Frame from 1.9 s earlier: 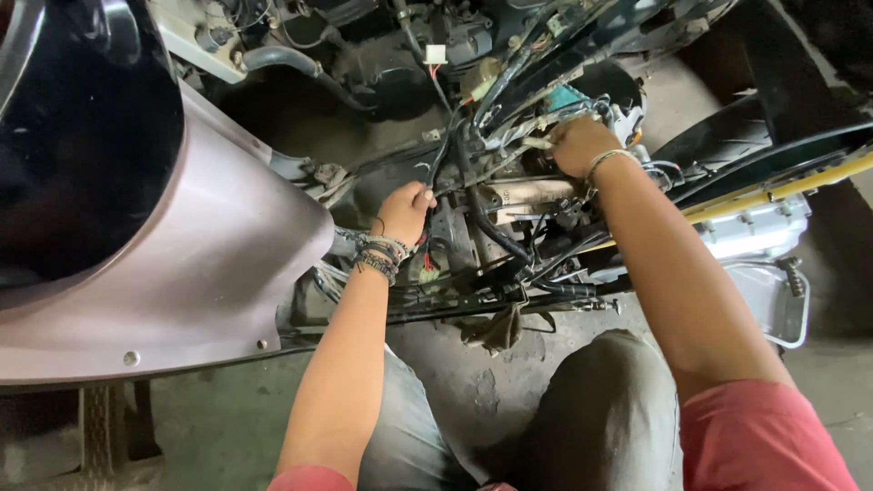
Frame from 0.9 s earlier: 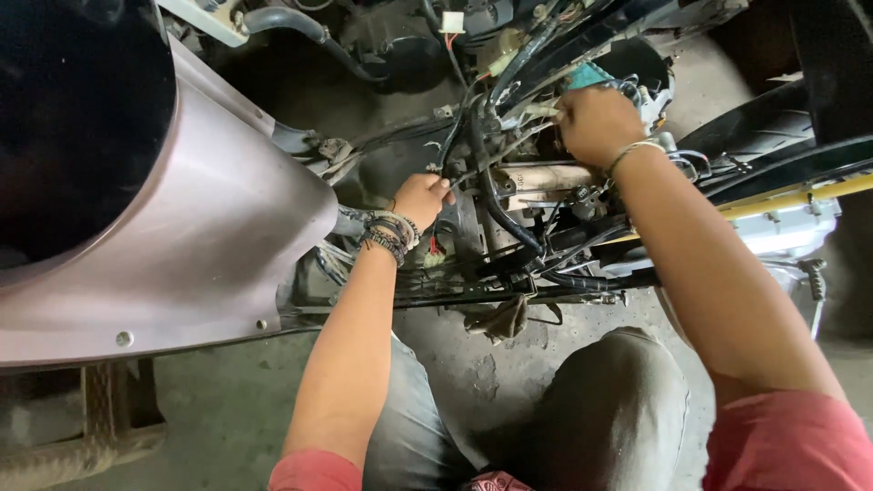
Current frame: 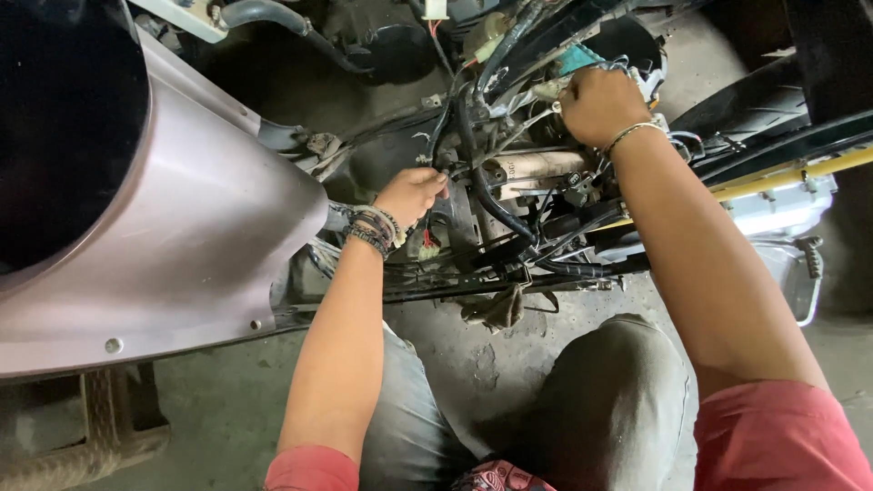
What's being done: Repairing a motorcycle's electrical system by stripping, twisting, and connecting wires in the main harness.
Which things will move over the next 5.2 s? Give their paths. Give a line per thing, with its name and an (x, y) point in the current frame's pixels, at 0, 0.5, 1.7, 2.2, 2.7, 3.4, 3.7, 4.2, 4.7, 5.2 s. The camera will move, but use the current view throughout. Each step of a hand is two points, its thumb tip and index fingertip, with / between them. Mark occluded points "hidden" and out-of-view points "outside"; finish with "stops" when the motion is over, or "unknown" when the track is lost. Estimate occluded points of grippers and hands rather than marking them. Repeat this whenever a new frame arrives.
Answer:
grey taped wiring harness: (482, 158) (481, 155) (482, 156) (484, 157) (483, 159) (484, 163) (482, 163) (483, 164) (490, 168) (560, 189)
small brush with cream handle: (557, 106) (537, 127) (575, 103) (550, 121) (555, 124) (544, 138) (535, 141) (520, 136) (525, 134) (589, 215)
left hand: (448, 173)/(442, 197) (447, 179)/(443, 208) (450, 179)/(442, 210) (450, 181)/(445, 209) (451, 183)/(445, 210) (453, 183)/(446, 209) (452, 183)/(445, 210) (454, 186)/(449, 212) (477, 185)/(475, 214) (538, 208)/(550, 241)
right hand: (568, 94)/(581, 109) (561, 149)/(559, 153) (598, 125)/(589, 127) (562, 139)/(572, 148) (558, 143)/(568, 156) (545, 145)/(552, 160) (542, 145)/(549, 165) (535, 150)/(545, 159) (528, 166)/(530, 174) (597, 236)/(588, 252)

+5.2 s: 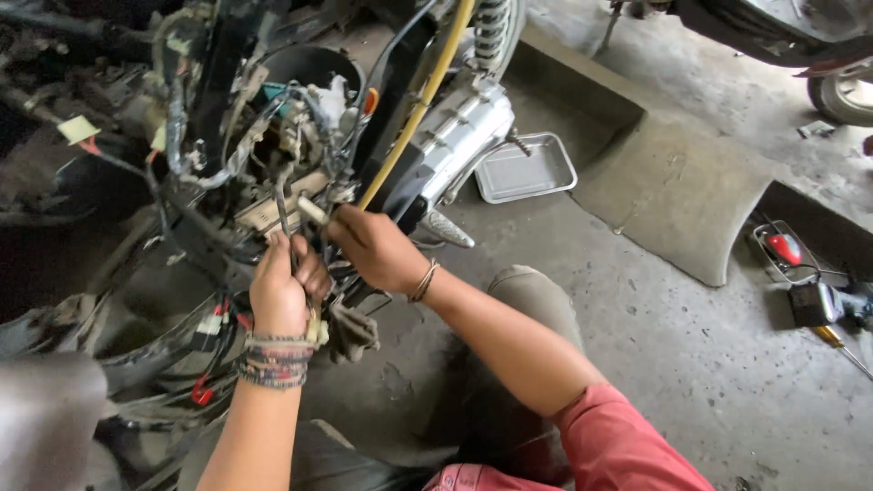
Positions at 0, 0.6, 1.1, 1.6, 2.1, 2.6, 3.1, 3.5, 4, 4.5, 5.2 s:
grey taped wiring harness: (282, 207) (311, 207) (228, 218) (209, 218) (192, 223) (198, 228) (213, 220) (220, 219) (223, 205) (220, 209) (204, 204)
small brush with cream handle: (315, 213) (331, 206) (294, 211) (225, 168) (208, 219) (208, 210) (229, 187) (258, 164) (262, 174) (215, 200) (178, 187)
left hand: (278, 233)/(308, 251) (304, 232)/(339, 255) (209, 257)/(237, 261) (177, 254)/(194, 265) (180, 253)/(195, 266) (187, 255)/(200, 270) (191, 252)/(207, 269) (193, 253)/(210, 269) (202, 243)/(219, 245) (201, 246)/(204, 252) (183, 238)/(204, 251)
right hand: (331, 224)/(340, 239) (354, 215)/(347, 234) (314, 240)/(308, 236) (262, 190)/(236, 173) (238, 220)/(228, 209) (248, 227)/(236, 218) (257, 196)/(247, 180) (278, 200)/(270, 176) (281, 192)/(265, 175) (247, 202)/(233, 194) (222, 177)/(203, 186)

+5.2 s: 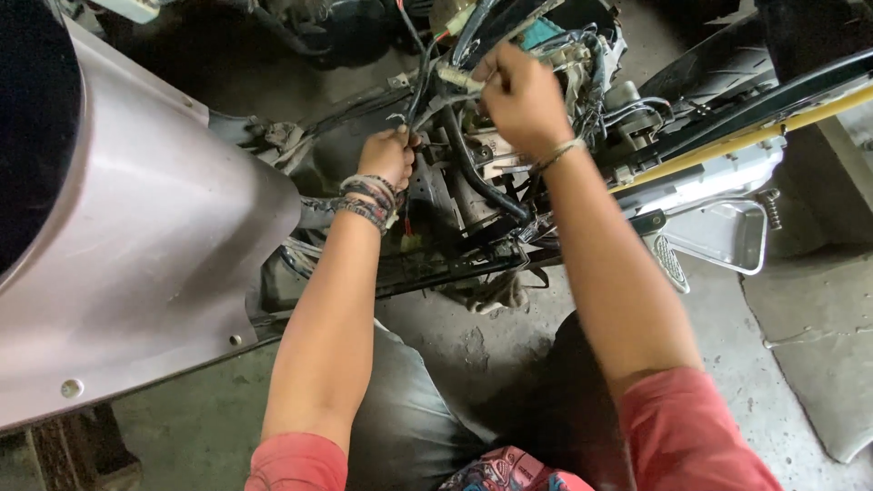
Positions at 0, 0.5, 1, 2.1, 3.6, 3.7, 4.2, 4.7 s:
small brush with cream handle: (461, 79) (487, 90) (508, 99) (582, 52) hidden hidden hidden (576, 69)
right hand: (503, 90)/(482, 90) (461, 77)/(459, 89) (519, 75)/(525, 73) (554, 45)/(543, 51) (611, 41)/(582, 45) (617, 60)/(589, 60) (629, 80)/(606, 77) (653, 69)/(634, 63)

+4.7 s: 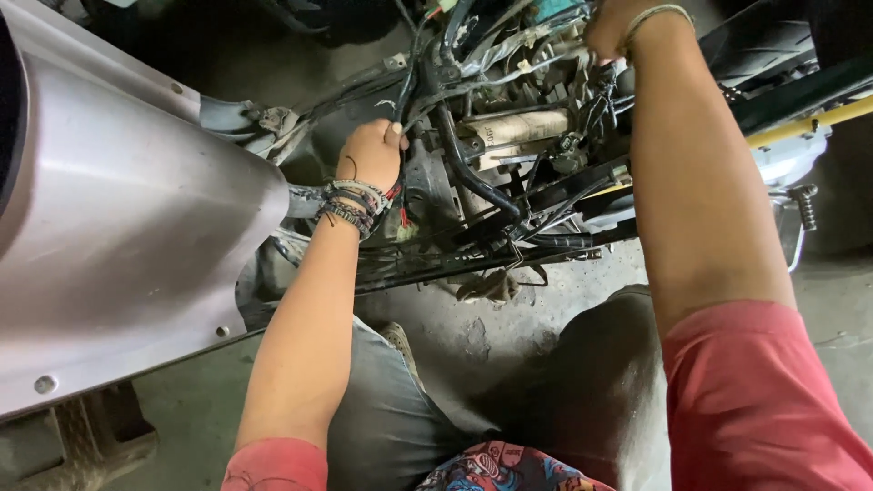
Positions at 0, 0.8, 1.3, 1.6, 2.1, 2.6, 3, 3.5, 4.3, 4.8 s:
small brush with cream handle: (584, 52) hidden hidden hidden (614, 14) (592, 29) (549, 67) (558, 63) (590, 50) hidden
right hand: (672, 53)/(653, 44) (693, 70)/(686, 53) (627, 47)/(629, 26) (613, 63)/(619, 42) (631, 22)/(643, 3) (614, 0)/outside (591, 46)/(605, 58) (585, 56)/(604, 65) (609, 40)/(617, 31) (565, 54)/(568, 49)

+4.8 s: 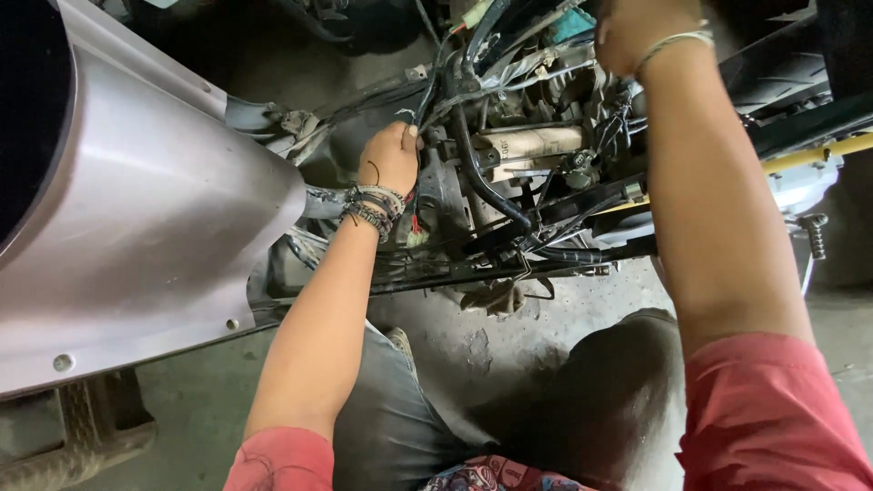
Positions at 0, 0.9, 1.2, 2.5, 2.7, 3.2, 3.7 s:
grey taped wiring harness: (458, 98) (459, 100) (458, 98) (463, 115) stops
small brush with cream handle: hidden hidden hidden (579, 73) (550, 88) (543, 95) (524, 103)
left hand: (406, 125)/(415, 148) (411, 129)/(414, 151) (416, 127)/(413, 151) (422, 133)/(428, 165) (422, 134)/(425, 161) (426, 132)/(418, 164) (425, 131)/(418, 165)
right hand: (581, 65)/(583, 61) (579, 50)/(582, 52) (591, 42)/(594, 36) (600, 108)/(583, 71) (549, 133)/(550, 120) (563, 142)/(539, 100) (554, 128)/(525, 109)

